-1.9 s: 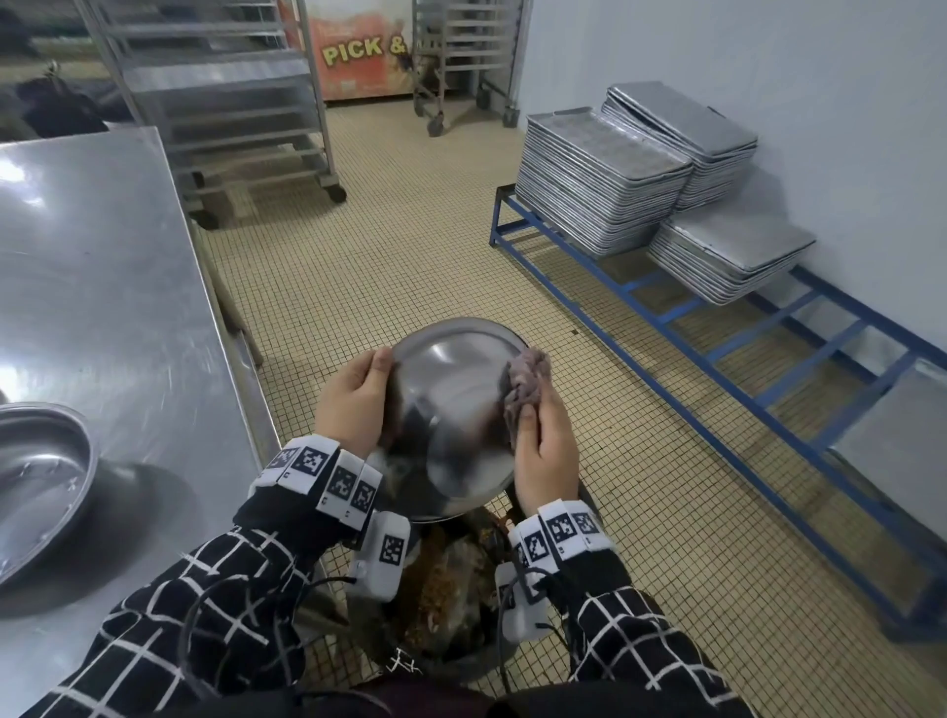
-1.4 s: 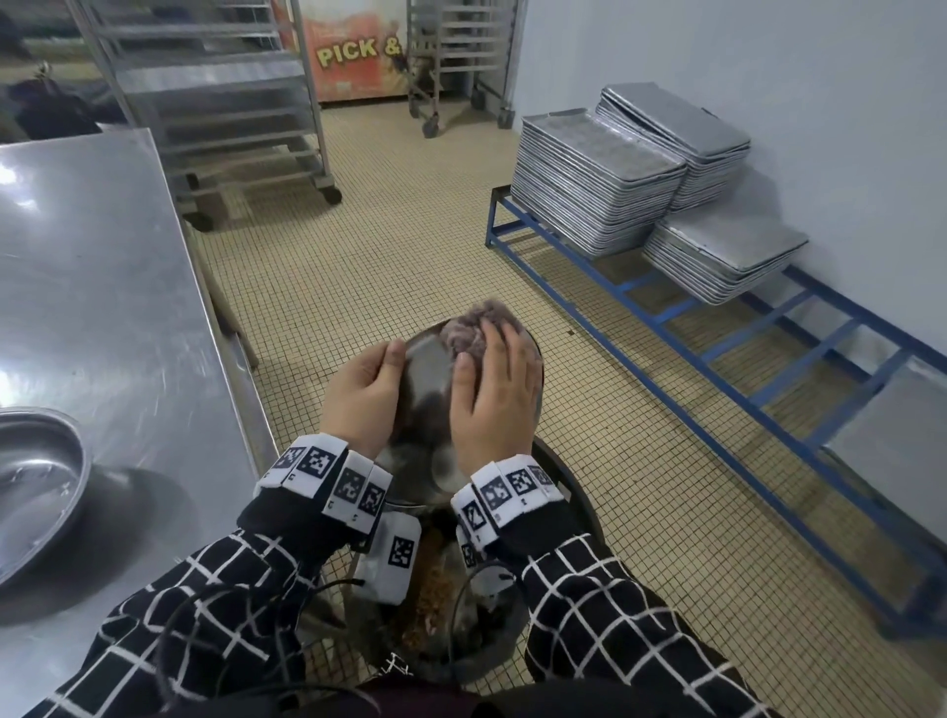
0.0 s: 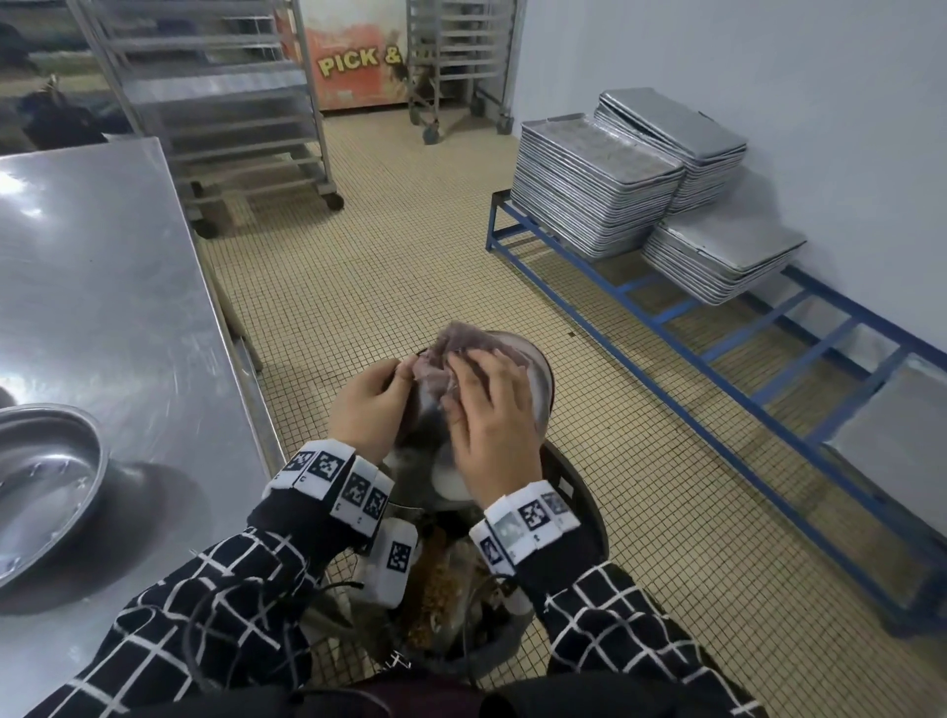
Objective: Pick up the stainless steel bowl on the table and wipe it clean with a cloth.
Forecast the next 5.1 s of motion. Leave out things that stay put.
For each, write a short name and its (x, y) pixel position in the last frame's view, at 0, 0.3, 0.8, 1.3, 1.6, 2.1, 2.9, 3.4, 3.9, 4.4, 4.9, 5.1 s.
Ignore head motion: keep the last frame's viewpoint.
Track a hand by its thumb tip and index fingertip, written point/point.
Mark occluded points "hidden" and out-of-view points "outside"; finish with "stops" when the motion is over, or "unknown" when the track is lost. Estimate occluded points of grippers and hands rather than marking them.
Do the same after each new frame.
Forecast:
shallow steel bowl with sticker inside: (441, 429) (457, 408) (448, 405) (459, 391) (463, 393) (462, 439) (482, 396) (468, 344) (459, 345) (471, 353) (465, 315) (467, 316)
gray-purple cloth: (451, 354) (547, 361) (438, 335) (558, 369) (568, 375) (516, 352) hidden hidden hidden (515, 317) (455, 405) (506, 350)
left hand: (414, 356)/(421, 387) (389, 351)/(407, 379) (392, 337)/(414, 360) (377, 329)/(397, 356) (376, 343)/(391, 354) (419, 369)/(430, 387) (424, 362)/(423, 397) (402, 366)/(400, 368) (393, 358)/(398, 366) (425, 370)/(428, 366) (408, 345)/(415, 353) (413, 356)/(407, 352)
right hand: (455, 390)/(462, 355) (544, 383)/(544, 370) (430, 375)/(435, 335) (558, 381)/(550, 377) (573, 376)/(561, 375) (527, 357)/(515, 359) (553, 381)/(538, 386) (539, 396)/(537, 394) (576, 369)/(555, 383) (520, 347)/(522, 320) (476, 425)/(454, 406) (528, 362)/(517, 342)

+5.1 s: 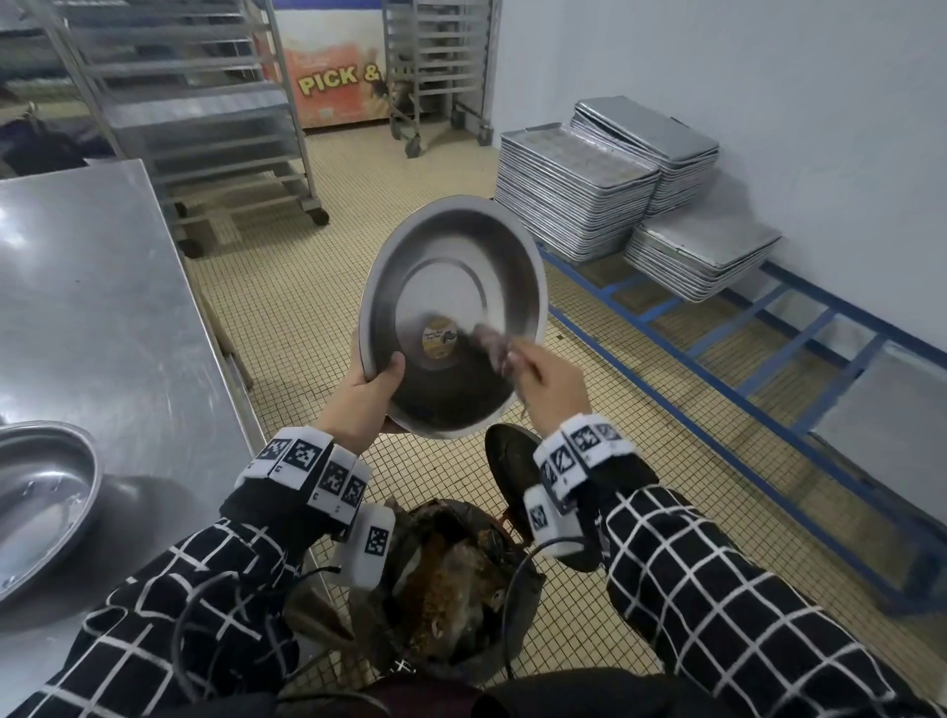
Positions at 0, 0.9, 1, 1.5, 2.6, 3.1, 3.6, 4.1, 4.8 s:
shallow steel bowl with sticker inside: (453, 315) (450, 300) (468, 298) (441, 286) (442, 313) (405, 299) (424, 296) (418, 287) (431, 343)
gray-purple cloth: (493, 346) (440, 386) (433, 380) (462, 363) (548, 339) (518, 371) (408, 379) (406, 374) (536, 306)
left hand: (402, 355)/(397, 354) (410, 342)/(411, 349) (411, 336)/(417, 343) (386, 328)/(406, 342) (399, 361)/(371, 328) (366, 356)/(366, 348) (351, 309)/(368, 319) (350, 304)/(366, 305) (352, 328)/(367, 348)
right hand: (514, 357)/(503, 339) (448, 408)/(443, 374) (422, 415)/(415, 374) (448, 391)/(441, 362) (527, 341)/(526, 358) (515, 359)/(511, 371) (410, 408)/(405, 367) (419, 399)/(413, 369) (521, 315)/(527, 327)

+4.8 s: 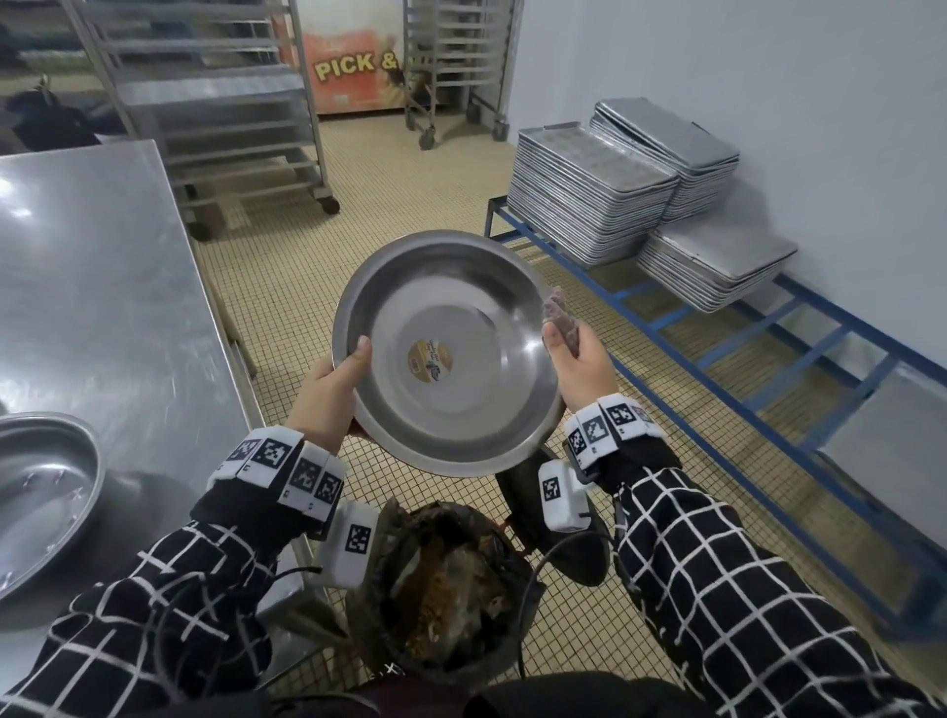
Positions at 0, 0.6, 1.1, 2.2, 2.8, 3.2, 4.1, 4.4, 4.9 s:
shallow steel bowl with sticker inside: (450, 352) (453, 295) (420, 320) (424, 303) (446, 381) (452, 319) (442, 337) (440, 342) (437, 314)
gray-purple cloth: (559, 318) (559, 349) (511, 368) (477, 372) (546, 338) (560, 358) (435, 403) (515, 347) (488, 388)
left hand: (370, 335)/(384, 355) (429, 371)/(426, 362) (375, 348)/(380, 351) (350, 307)/(362, 330) (370, 352)/(380, 371) (413, 375)/(384, 336) (370, 329)/(381, 327) (368, 328)/(385, 336) (366, 317)/(381, 320)
right hand: (544, 327)/(548, 340) (537, 351)/(539, 361) (486, 380)/(489, 377) (474, 403)/(484, 365) (535, 354)/(540, 358) (539, 366)/(543, 372) (419, 446)/(411, 400) (489, 386)/(492, 350) (482, 414)/(489, 376)

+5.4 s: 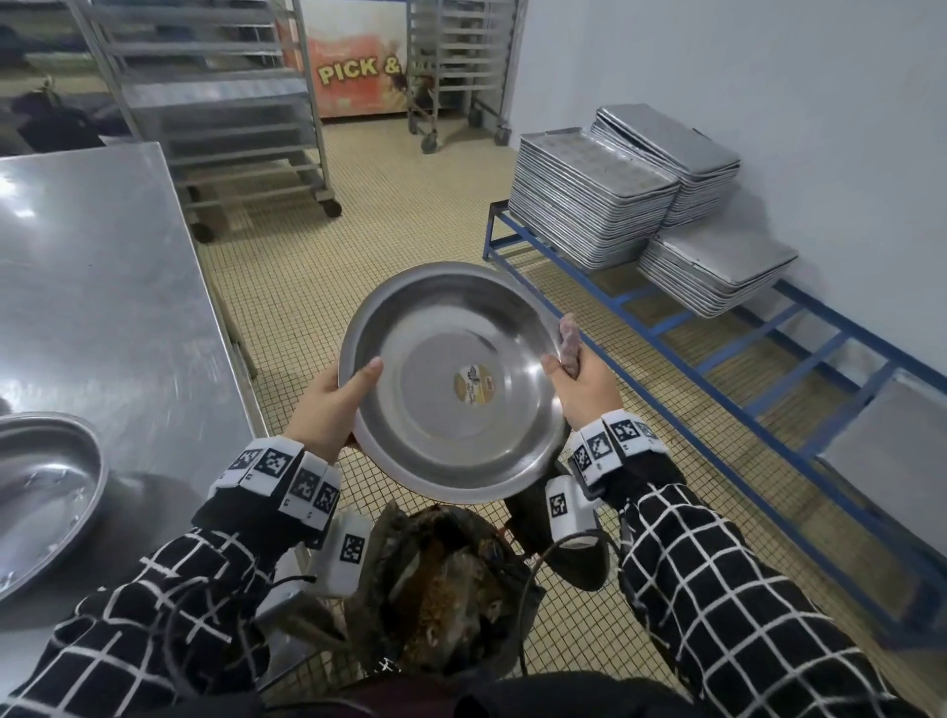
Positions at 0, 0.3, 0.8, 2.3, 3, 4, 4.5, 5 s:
shallow steel bowl with sticker inside: (454, 382) (454, 322) (409, 333) (452, 401) (463, 359) (459, 353) (464, 391) (484, 329)
gray-purple cloth: (568, 343) (566, 365) (501, 374) (564, 374) (571, 398) (571, 386) (590, 375) (582, 388)
left hand: (380, 361)/(385, 368) (414, 382)/(399, 359) (351, 348)/(357, 343) (376, 368)/(409, 378) (420, 392)/(438, 402) (421, 401)/(426, 400) (380, 362)/(409, 379) (472, 395)/(465, 386)
right hand: (547, 357)/(550, 353) (537, 362)/(538, 363) (478, 386)/(479, 373) (551, 381)/(548, 365) (551, 397)/(566, 386) (543, 391)/(558, 376) (565, 381)/(566, 373) (558, 387)/(575, 372)

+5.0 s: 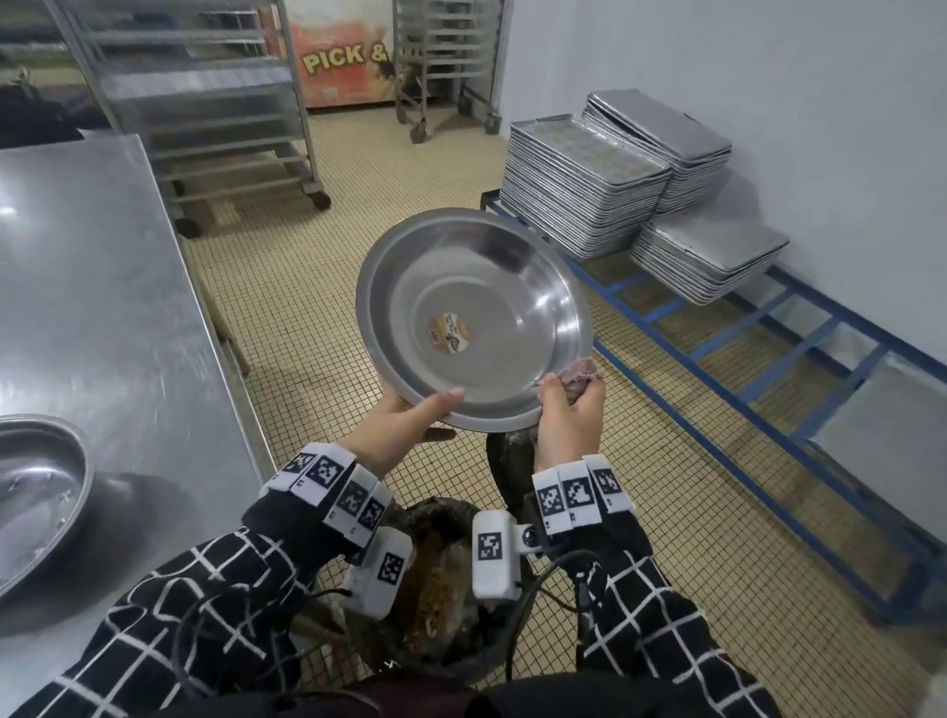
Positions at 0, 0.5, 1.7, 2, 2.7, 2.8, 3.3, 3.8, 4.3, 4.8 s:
shallow steel bowl with sticker inside: (473, 320) (449, 368) (412, 336) (308, 323) (52, 323) (41, 315) (47, 329) (37, 325) stops
gray-purple cloth: (574, 378) (580, 351) (541, 352) (441, 341) (199, 292) (179, 284) (171, 292) (161, 283) outside outside
left hand: (462, 388)/(455, 379) (360, 337)/(390, 357) (308, 333)/(338, 337) (209, 367)/(191, 356) outside outside outside outside outside outside
right hand: (549, 378)/(567, 362) (553, 359)/(554, 354) (508, 354)/(522, 341) (413, 349)/(439, 320) (173, 309)/(190, 298) (162, 301)/(175, 292) (157, 310)/(166, 308) (150, 295)/(163, 310) outside outside

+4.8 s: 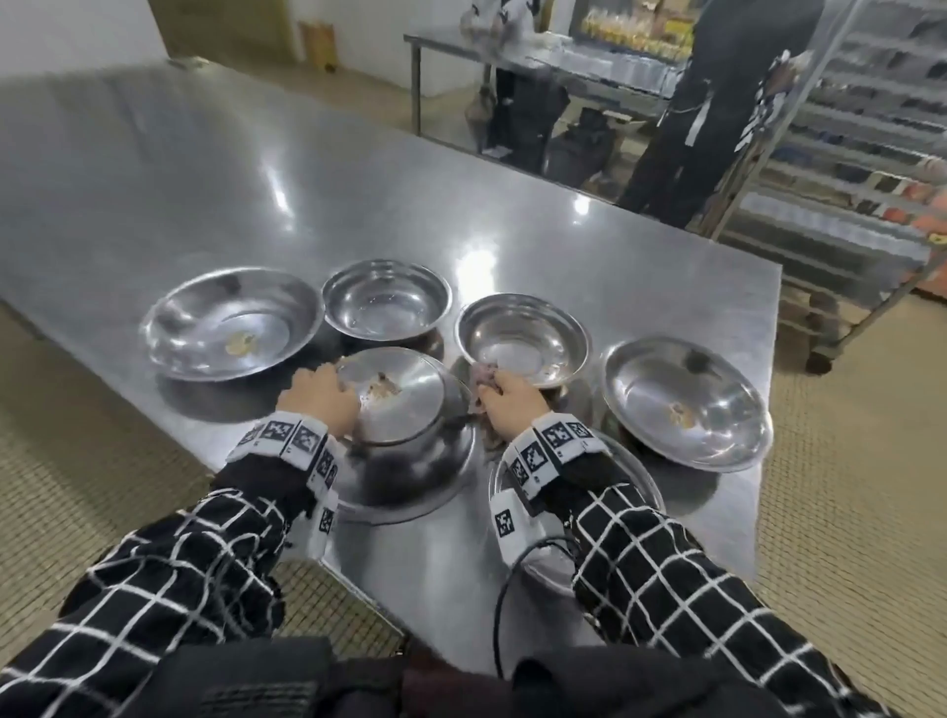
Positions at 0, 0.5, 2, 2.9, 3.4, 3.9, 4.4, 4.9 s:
gray-purple cloth: (482, 382) (437, 406) (625, 641) outside outside outside outside outside
deep steel bowl with label on base: (394, 426) (368, 468) (452, 550) outside outside outside outside outside
left hand: (343, 391)/(330, 380) (285, 443)/(286, 436) (370, 444)/(399, 461) outside (929, 679)/(890, 675) (917, 632)/(888, 633) outside/(935, 650) outside
right hand: (484, 384)/(478, 380) (442, 422)/(435, 425) (601, 642)/(634, 618) outside outside outside outside outside

